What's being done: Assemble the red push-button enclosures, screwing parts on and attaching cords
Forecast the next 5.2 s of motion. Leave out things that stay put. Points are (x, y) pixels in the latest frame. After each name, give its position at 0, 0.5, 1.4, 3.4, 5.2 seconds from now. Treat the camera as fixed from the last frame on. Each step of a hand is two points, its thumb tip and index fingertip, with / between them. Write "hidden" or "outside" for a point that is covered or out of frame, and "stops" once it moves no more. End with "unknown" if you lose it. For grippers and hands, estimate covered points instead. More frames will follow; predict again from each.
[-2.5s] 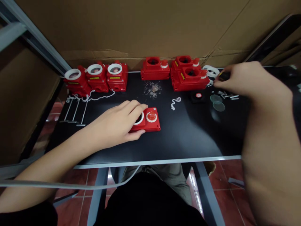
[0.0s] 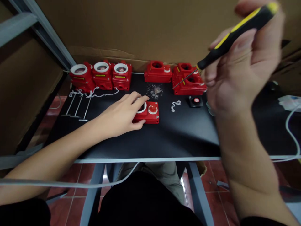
black and yellow screwdriver: (189, 100) (195, 84) (189, 87) (193, 96) hidden
left hand: (141, 119)/(147, 100) (141, 120)/(147, 99) (141, 121)/(147, 99) (141, 120)/(147, 100) (152, 127)/(161, 121)

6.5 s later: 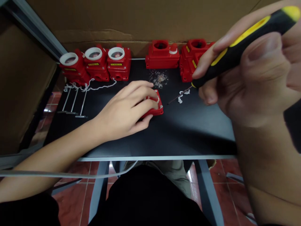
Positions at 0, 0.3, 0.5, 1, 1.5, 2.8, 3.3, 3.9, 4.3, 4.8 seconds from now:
red push-button enclosure with white ring: (147, 104) (147, 104) (147, 103) (148, 104) (148, 104) (151, 112) stops
black and yellow screwdriver: (221, 62) (210, 66) (211, 66) (210, 66) (205, 72) (222, 86) (220, 80) (212, 78) (217, 82) (209, 86)
small silver screw: (159, 102) (162, 107) (162, 107) (163, 106) (162, 107) (167, 118) (166, 118) (168, 119) (166, 119) (164, 119)
left hand: (149, 113)/(158, 111) (150, 112)/(158, 106) (150, 113)/(159, 107) (151, 113)/(159, 106) (150, 112)/(158, 106) (146, 122)/(155, 101) stops

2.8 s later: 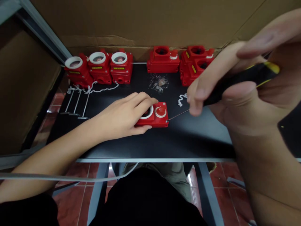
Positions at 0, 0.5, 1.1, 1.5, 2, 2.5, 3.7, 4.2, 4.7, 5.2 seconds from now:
black and yellow screwdriver: (217, 94) (215, 88) (208, 85) (213, 90) (205, 93) (211, 94) (212, 87) (202, 98) (207, 100) (211, 102)

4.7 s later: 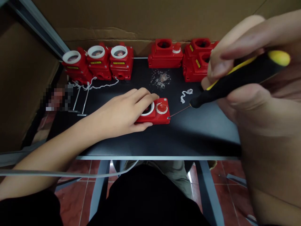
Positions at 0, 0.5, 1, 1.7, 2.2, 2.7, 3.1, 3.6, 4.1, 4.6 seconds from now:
black and yellow screwdriver: (217, 94) (222, 96) (220, 97) (217, 96) (217, 95) (214, 97) (218, 94) (219, 96) (218, 95) (216, 101)

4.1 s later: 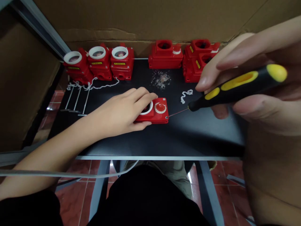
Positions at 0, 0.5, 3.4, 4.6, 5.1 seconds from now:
black and yellow screwdriver: (217, 95) (216, 101) hidden (210, 83) (216, 91)
left hand: (146, 121)/(156, 99) (146, 120)/(156, 99) (146, 120)/(155, 98) (156, 120)/(164, 116) (153, 117)/(160, 108)
right hand: (213, 115)/(231, 61) (215, 113)/(223, 82) unknown

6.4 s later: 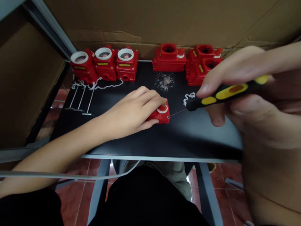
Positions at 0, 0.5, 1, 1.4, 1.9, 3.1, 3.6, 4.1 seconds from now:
red push-button enclosure with white ring: (153, 110) (153, 111) (153, 111) (153, 111) (153, 110) (150, 109) (145, 108) (137, 103)
black and yellow screwdriver: (215, 97) (216, 99) (214, 97) (215, 96) (214, 92) (245, 66) (242, 63) (216, 93)
left hand: (154, 117)/(164, 106) (155, 117)/(163, 106) (154, 117)/(163, 107) (155, 117)/(163, 107) (155, 117)/(163, 106) (147, 110)/(147, 100) (147, 108)/(145, 95) (144, 100)/(135, 94)
right hand: (214, 112)/(238, 70) (211, 106)/(234, 79) (204, 110)/(227, 79) (202, 104)/(221, 75) (191, 107)/(224, 66) (274, 5)/(243, 25) (260, 12)/(223, 36) (190, 87)/(191, 82)

